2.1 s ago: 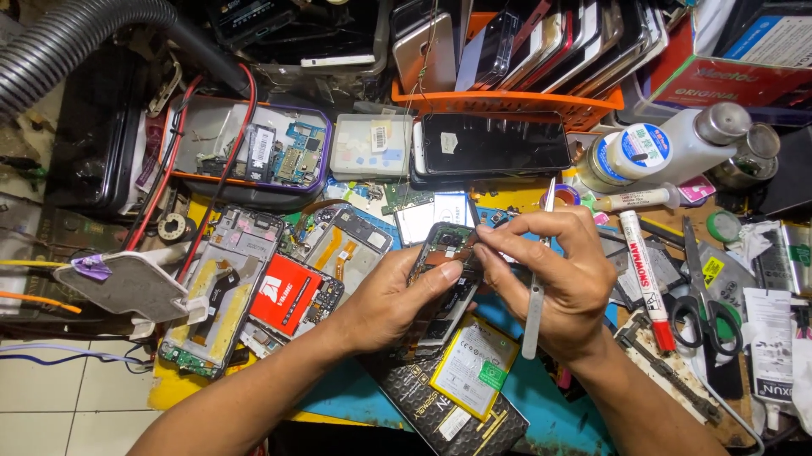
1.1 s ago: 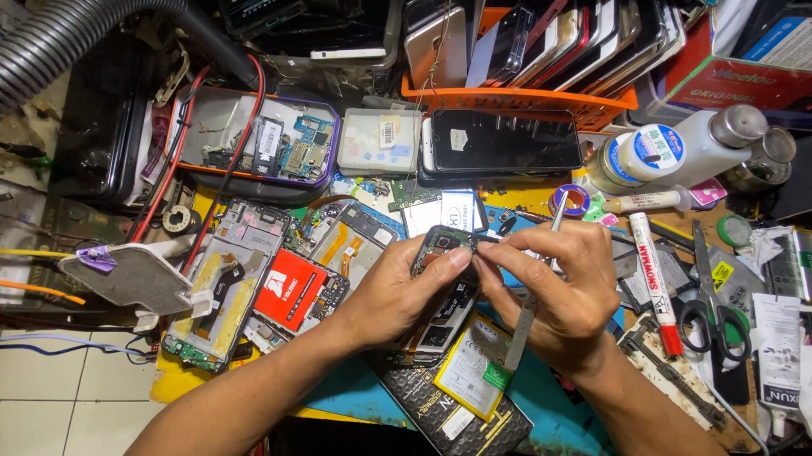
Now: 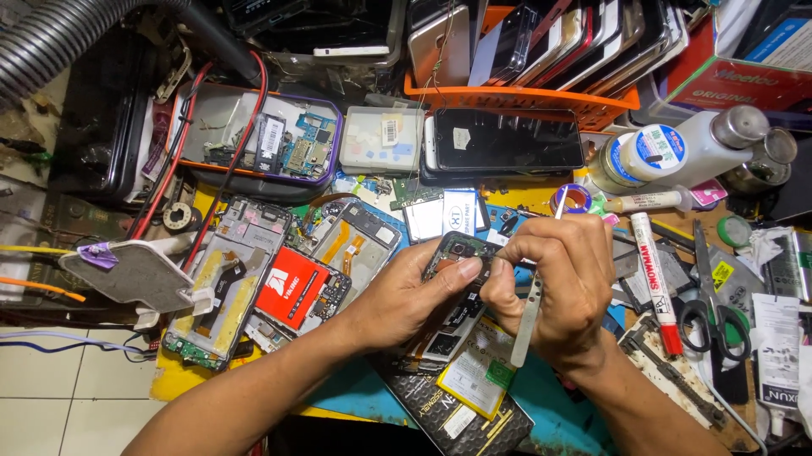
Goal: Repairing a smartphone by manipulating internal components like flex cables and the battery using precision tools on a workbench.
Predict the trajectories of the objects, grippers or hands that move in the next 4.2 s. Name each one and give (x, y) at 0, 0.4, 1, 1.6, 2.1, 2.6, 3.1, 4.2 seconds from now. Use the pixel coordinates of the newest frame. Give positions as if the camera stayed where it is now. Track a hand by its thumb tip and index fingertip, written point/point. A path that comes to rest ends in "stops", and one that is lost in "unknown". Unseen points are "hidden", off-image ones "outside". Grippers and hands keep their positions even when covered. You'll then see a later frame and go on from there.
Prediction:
opened smartphone with green circuit board and orange flex cables: (450, 305) (445, 302) (440, 310) (436, 313) (435, 309) (436, 307) stops
metal tweezers: (538, 279) (560, 280) (558, 280) (588, 243) (573, 254) (561, 275) (574, 268) (583, 274)
left hand: (474, 264)/(471, 279) (471, 264)/(495, 278) (469, 256)/(479, 280) (468, 257)/(486, 277) (468, 254)/(489, 267) (466, 255)/(486, 261) (466, 254)/(487, 254) (469, 262)/(492, 246)
right hand: (507, 252)/(511, 256) (525, 244)/(508, 261) (523, 248)/(505, 228) (510, 243)/(521, 225) (500, 252)/(517, 237) (491, 260)/(507, 248) (499, 254)/(518, 243) (502, 259)/(527, 253)

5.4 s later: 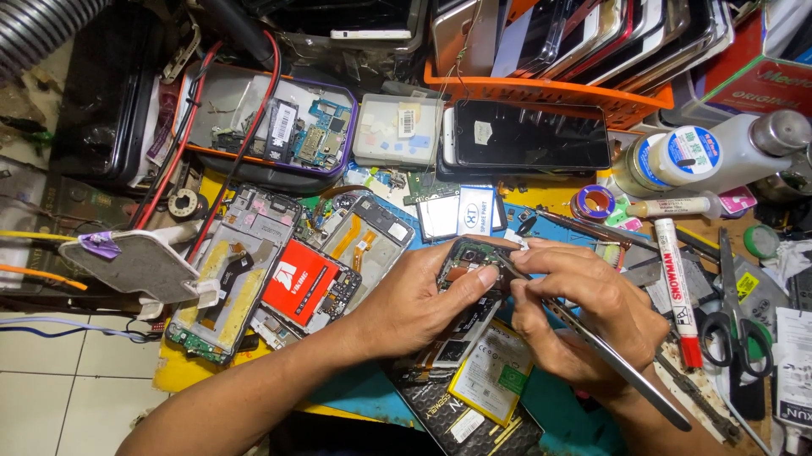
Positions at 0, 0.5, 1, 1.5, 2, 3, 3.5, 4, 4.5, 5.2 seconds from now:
opened smartphone with green circuit board and orange flex cables: (462, 313) (460, 313) (460, 313) (457, 312) (443, 321) (443, 319) (444, 321) (447, 324) (446, 326) (453, 319)
metal tweezers: (596, 346) (584, 357) (578, 353) (605, 333) (640, 254) (598, 269) (592, 279) (594, 278) (626, 262) (617, 270)
left hand: (493, 272)/(515, 254) (492, 270)/(514, 250) (491, 270)/(514, 249) (492, 269)/(513, 250) (488, 267)/(505, 274) (486, 271)/(495, 273) (489, 274)/(489, 283) (491, 279)/(483, 291) (494, 282)/(510, 279) (491, 273)/(508, 262)
right hand: (518, 288)/(539, 282) (512, 294)/(532, 285) (510, 294)/(530, 282) (525, 284)/(557, 267) (552, 248)/(583, 229) (525, 274)/(537, 254) (527, 280)/(529, 260) (528, 282)/(529, 260) (541, 277)/(557, 261) (529, 269)/(549, 248)

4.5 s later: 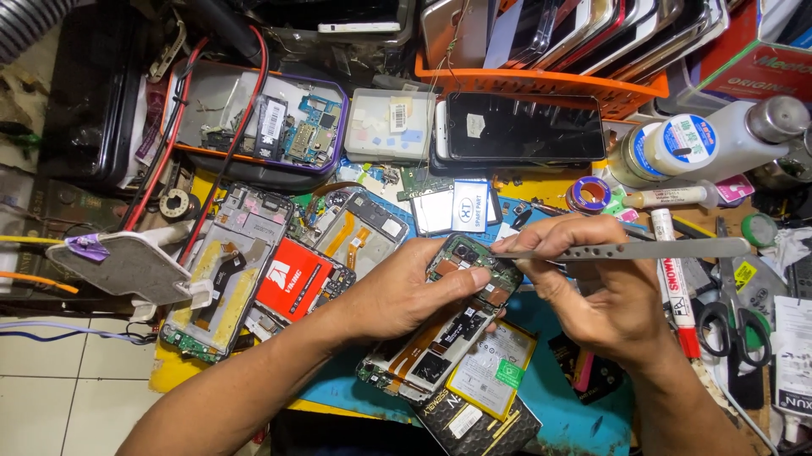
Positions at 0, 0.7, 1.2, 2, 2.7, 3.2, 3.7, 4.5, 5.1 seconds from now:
metal tweezers: (619, 251) (610, 259) (589, 293) (606, 224) (617, 262) (604, 285) (605, 238) (649, 238) (552, 303)
left hand: (487, 274)/(504, 271) (483, 265)/(502, 254) (482, 263)/(493, 262) (486, 275)/(494, 275) (483, 268)/(487, 274) (481, 266)/(487, 274) (484, 269)/(484, 282) (484, 271)/(494, 276) (480, 277)/(497, 251)
right hand: (534, 268)/(550, 251) (522, 260)/(542, 239) (501, 265)/(524, 253) (527, 247)/(541, 239) (528, 261)/(553, 246) (513, 266)/(539, 251) (524, 251)/(549, 239) (576, 236)/(562, 220) (499, 263)/(499, 246)

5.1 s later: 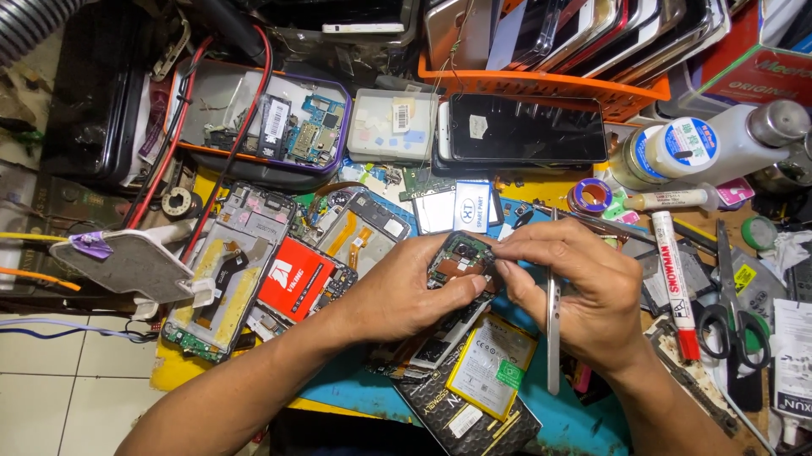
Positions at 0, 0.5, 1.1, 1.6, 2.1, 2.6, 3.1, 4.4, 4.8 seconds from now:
opened smartphone with green circuit board and orange flex cables: (441, 313) (447, 300) (446, 306) (445, 310) (437, 299) (440, 285) (447, 260) (459, 275) (454, 265)
metal tweezers: (553, 304) (570, 294) (555, 300) (566, 311) (570, 316) (569, 314) (614, 322) (647, 298) (621, 300)
left hand: (481, 278)/(498, 252) (479, 257)/(510, 236) (465, 242)/(523, 235) (470, 246)/(526, 252) (451, 223)/(508, 225) (463, 283)/(506, 214) (499, 354)/(506, 199) (503, 381)/(521, 214) (500, 375)/(514, 205)
right hand: (501, 264)/(500, 248) (526, 253)/(516, 243) (507, 273)/(518, 266) (508, 279)/(523, 280) (504, 282)/(522, 268) (511, 280)/(517, 267) (539, 312)/(521, 273) (590, 234)/(581, 229) (570, 244)/(554, 245)

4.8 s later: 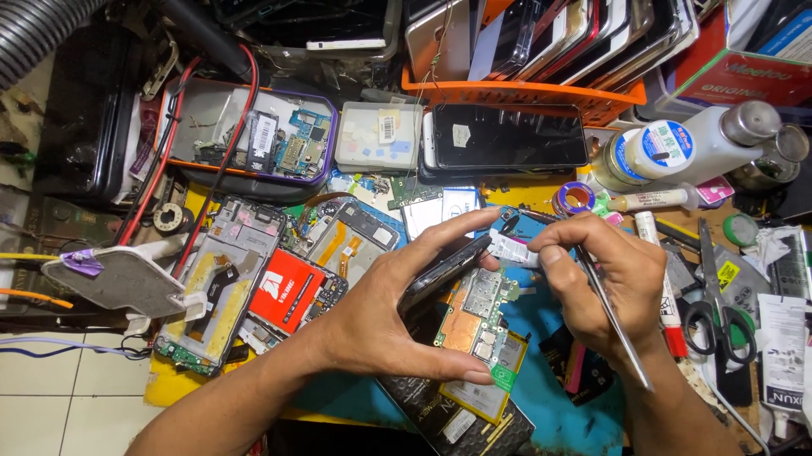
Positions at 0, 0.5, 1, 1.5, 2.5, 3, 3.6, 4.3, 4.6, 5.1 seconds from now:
opened smartphone with green circuit board and orange flex cables: (438, 272) (434, 269) (430, 300) (432, 302) (434, 302) (438, 305) (446, 315) (440, 316) (441, 293) (463, 295)
metal tweezers: (604, 301) (582, 303) (572, 302) (564, 287) (576, 284) (570, 288) (561, 291) (555, 289) (552, 283) (568, 279)
left hand: (484, 380)/(494, 213) (479, 368)/(487, 207) (424, 243)/(485, 222) (410, 224)/(488, 222) (461, 250)/(478, 264) (460, 253)/(466, 258) (473, 273)/(468, 281) (467, 265)/(467, 279) (442, 233)/(459, 226) (459, 247)/(473, 250)
right hand: (553, 249)/(538, 250) (518, 249)/(516, 238) (500, 268)/(498, 255) (492, 260)/(497, 260) (488, 255)/(496, 260) (486, 265)/(496, 259) (494, 262)/(490, 257) (483, 254)/(483, 260) (484, 263)/(478, 244) (491, 258)/(492, 234)

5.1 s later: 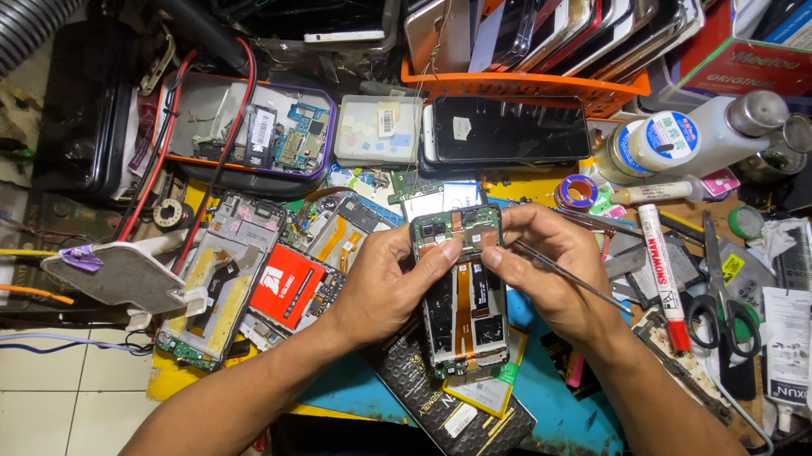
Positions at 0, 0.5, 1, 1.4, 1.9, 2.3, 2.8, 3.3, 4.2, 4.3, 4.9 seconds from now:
opened smartphone with green circuit board and orange flex cables: (462, 291) (479, 288) (476, 292) (479, 295) (471, 300) (479, 311) (485, 321) (472, 288) (459, 289) stops
metal tweezers: (567, 275) (581, 275) (576, 282) (568, 278) (563, 285) (565, 296) (564, 298) (589, 300) (539, 313) stops
left hand: (456, 243)/(472, 246) (459, 252)/(468, 253) (457, 244)/(463, 244) (462, 251)/(459, 254) (465, 260)/(452, 261) (472, 273)/(464, 274) (478, 281)/(468, 278) (454, 247)/(458, 243) (449, 245)/(448, 248) stops
right hand: (489, 254)/(491, 229) (499, 252)/(489, 227) (496, 251)/(485, 235) (490, 258)/(484, 249) (484, 261)/(487, 258) (490, 275)/(489, 266) (499, 281)/(493, 274) (572, 266)/(523, 234) (480, 278)/(482, 268) stops

